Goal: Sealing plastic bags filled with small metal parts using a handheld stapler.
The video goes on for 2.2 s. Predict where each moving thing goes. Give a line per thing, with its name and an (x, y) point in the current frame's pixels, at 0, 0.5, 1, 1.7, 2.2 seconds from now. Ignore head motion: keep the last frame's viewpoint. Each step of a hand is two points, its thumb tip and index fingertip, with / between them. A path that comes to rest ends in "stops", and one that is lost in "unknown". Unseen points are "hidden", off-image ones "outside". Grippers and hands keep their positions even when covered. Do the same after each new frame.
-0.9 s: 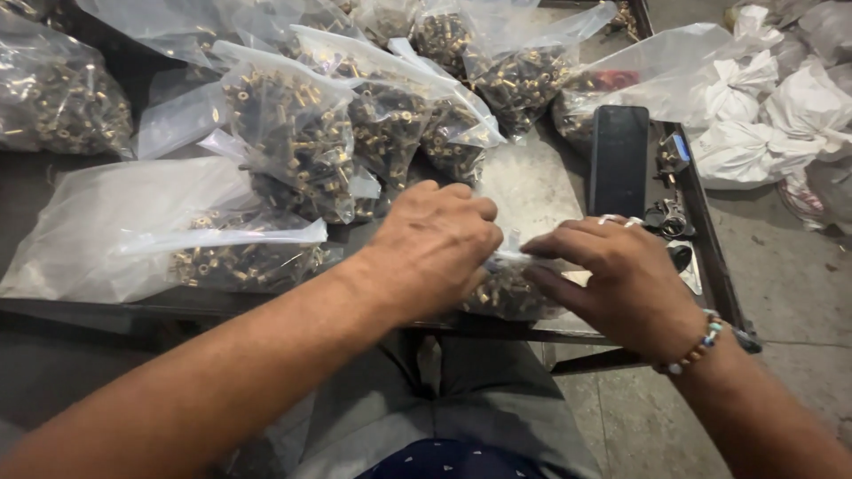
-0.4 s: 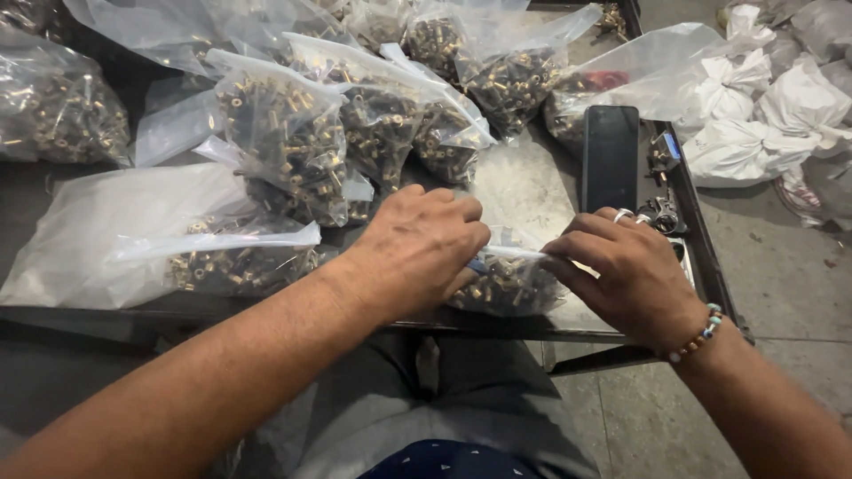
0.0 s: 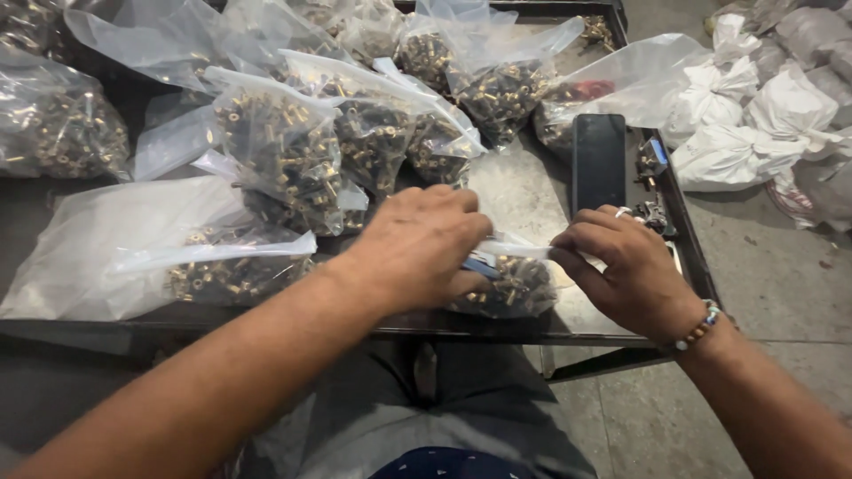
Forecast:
clear plastic bag of brass parts: (495, 281) (504, 279) (486, 272) (487, 281) (479, 290)
small blue stapler: (477, 266) (515, 255) (568, 268) (354, 304) (305, 313)
left hand: (478, 285)/(473, 246) (518, 273)/(510, 245) (569, 284)/(559, 259) (366, 315)/(346, 270) (429, 326)/(402, 239)
right hand: (553, 258)/(562, 254) (582, 264)/(586, 249) (596, 267)/(598, 260) (498, 334)/(525, 246) (485, 338)/(507, 256)

